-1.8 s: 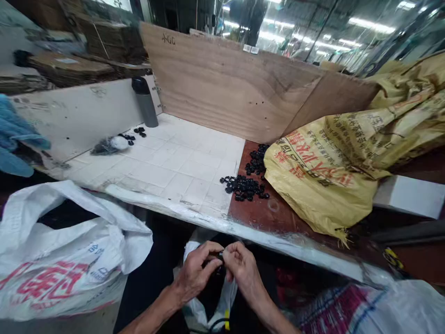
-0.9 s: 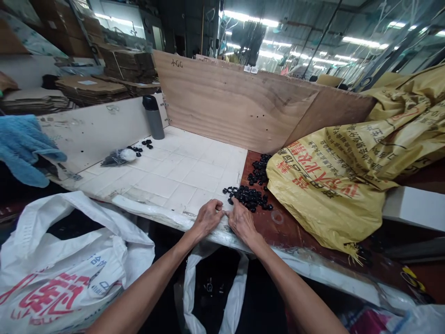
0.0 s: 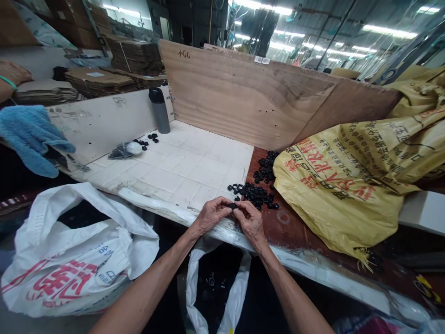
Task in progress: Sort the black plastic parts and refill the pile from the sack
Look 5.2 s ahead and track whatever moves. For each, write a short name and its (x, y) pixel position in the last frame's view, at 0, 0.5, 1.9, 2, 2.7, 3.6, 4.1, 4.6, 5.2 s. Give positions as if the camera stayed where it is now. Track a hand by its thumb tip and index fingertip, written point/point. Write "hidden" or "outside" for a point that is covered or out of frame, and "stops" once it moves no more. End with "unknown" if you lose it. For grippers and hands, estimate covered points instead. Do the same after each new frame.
small black plastic part: (233, 206) (235, 219) hidden hidden hidden hidden hidden hidden hidden
small black plastic part: hidden hidden (243, 199) (243, 200) (233, 205) stops
left hand: (231, 209)/(232, 205) (232, 221)/(235, 220) (239, 193)/(242, 188) (236, 192)/(239, 190) (229, 208)/(231, 202) (233, 211)/(238, 207) (231, 209)/(235, 203) stops
right hand: (237, 209)/(234, 205) (239, 208)/(237, 210) (246, 203)/(247, 200) (244, 205)/(244, 200) (238, 207)/(237, 203) (236, 205)/(237, 204) (235, 209)/(235, 207) (240, 205)/(238, 209) (240, 207)/(238, 207)

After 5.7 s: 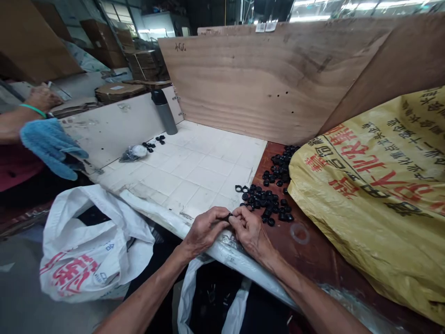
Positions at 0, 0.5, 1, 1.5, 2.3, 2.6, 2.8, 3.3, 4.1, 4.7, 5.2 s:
left hand: (225, 223)/(229, 218) (224, 223)/(226, 216) (229, 267)/(226, 265) (236, 216)/(246, 205) (249, 214)/(251, 206) (242, 215)/(241, 207) (238, 216)/(239, 206) stops
right hand: (231, 218)/(232, 222) (231, 220)/(229, 221) (247, 217)/(256, 221) (255, 222)/(254, 221) (257, 209)/(250, 203) (245, 210)/(243, 207) (244, 212)/(238, 207) (243, 213)/(239, 211) (242, 211)/(241, 203) (241, 211)/(248, 222) (242, 209)/(243, 217)

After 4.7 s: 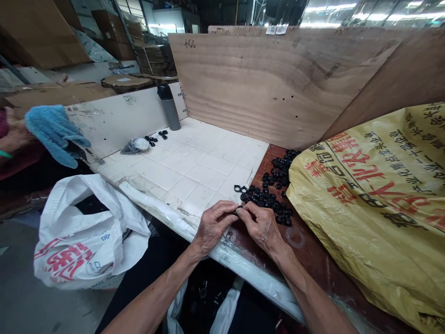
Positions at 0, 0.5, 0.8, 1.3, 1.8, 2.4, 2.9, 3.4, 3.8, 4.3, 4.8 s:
small black plastic part: (238, 209) (236, 210) (236, 207) (235, 208) (235, 208) (235, 208) (236, 212) (225, 225) hidden hidden hidden
black plastic ring part: (239, 188) (239, 188) (239, 188) (239, 188) (239, 188) (239, 188) (239, 188) (239, 188) (239, 188) (240, 191) (232, 205)
left hand: (236, 217)/(238, 207) (235, 216)/(237, 207) (234, 214)/(236, 206) (233, 213)/(235, 205) (234, 214)/(235, 206) (234, 214)/(235, 206) (235, 215)/(238, 207) (221, 228)/(227, 220) (225, 267)/(222, 263) (238, 194)/(241, 191) (230, 210)/(233, 201)
right hand: (239, 210)/(246, 222) (241, 209)/(241, 216) (240, 209)/(240, 207) (239, 213)/(240, 212) (241, 209)/(241, 213) (240, 210)/(237, 211) (241, 207)/(240, 217) (227, 221)/(228, 227) (243, 214)/(239, 209) (246, 208)/(239, 206) (240, 209)/(238, 204)

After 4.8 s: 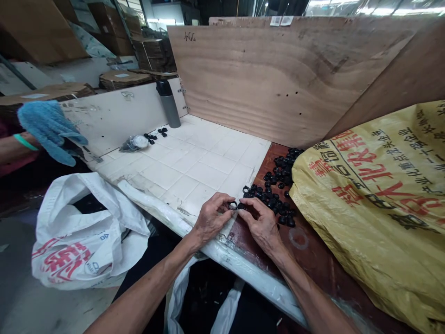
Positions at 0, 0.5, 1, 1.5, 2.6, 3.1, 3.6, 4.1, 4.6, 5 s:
black plastic ring part: (234, 205) (236, 208) (236, 207) (238, 208) (241, 209) (236, 209) (235, 209) (236, 215) (236, 208) (238, 212)
left hand: (232, 211)/(236, 201) (235, 214)/(235, 204) (235, 214)/(236, 205) (238, 215)/(239, 207) (236, 215)/(239, 208) (238, 215)/(236, 206) (238, 218)/(235, 206) (236, 220)/(239, 212) (237, 215)/(235, 205) (236, 216)/(238, 207)
right hand: (242, 210)/(240, 204) (240, 213)/(241, 207) (241, 211)/(242, 211) (240, 210)/(240, 215) (245, 212)/(241, 219) (244, 211)/(235, 206) (241, 211)/(241, 202) (238, 210)/(240, 216) stops

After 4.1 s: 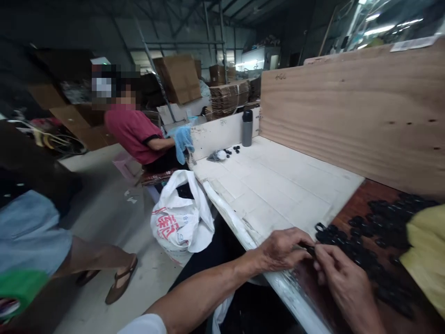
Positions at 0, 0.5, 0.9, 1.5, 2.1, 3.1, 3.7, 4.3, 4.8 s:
black plastic ring part: (310, 250) (311, 241) (313, 247) (310, 242) (312, 243) (309, 240) (305, 243) (294, 256) (302, 307)
left hand: (311, 255)/(314, 247) (312, 250)/(309, 238) (310, 251)/(314, 242) (315, 251)/(311, 239) (315, 252)/(315, 243) (309, 248)/(311, 239) (305, 250)/(305, 239) (292, 262)/(292, 253) (300, 306)/(303, 296)
right hand: (313, 245)/(312, 254) (319, 248)/(314, 248) (319, 245)/(317, 251) (319, 245)/(314, 244) (318, 244)/(316, 240) (316, 249)/(315, 248) (312, 253)/(310, 250) (301, 259)/(297, 262) (307, 254)/(308, 261)

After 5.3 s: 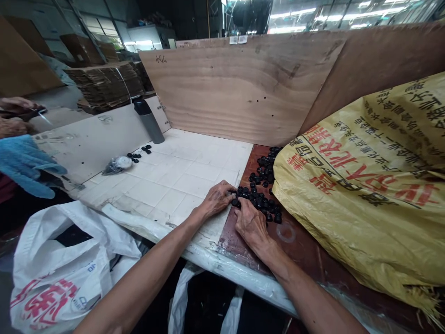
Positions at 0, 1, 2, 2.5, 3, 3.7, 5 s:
black plastic ring part: (234, 194) (219, 214) (209, 228) (208, 232) (206, 228) (207, 226) (205, 231)
small black plastic cap: (236, 203) (226, 210) (225, 212) hidden hidden hidden hidden
left hand: (234, 195)/(237, 192) (221, 220)/(218, 211) (212, 235)/(214, 226) (210, 244)/(214, 229) (208, 236)/(211, 226) (209, 233)/(209, 219) (204, 238)/(207, 228)
right hand: (241, 211)/(237, 204) (226, 213)/(224, 207) (228, 210)/(226, 209) unknown

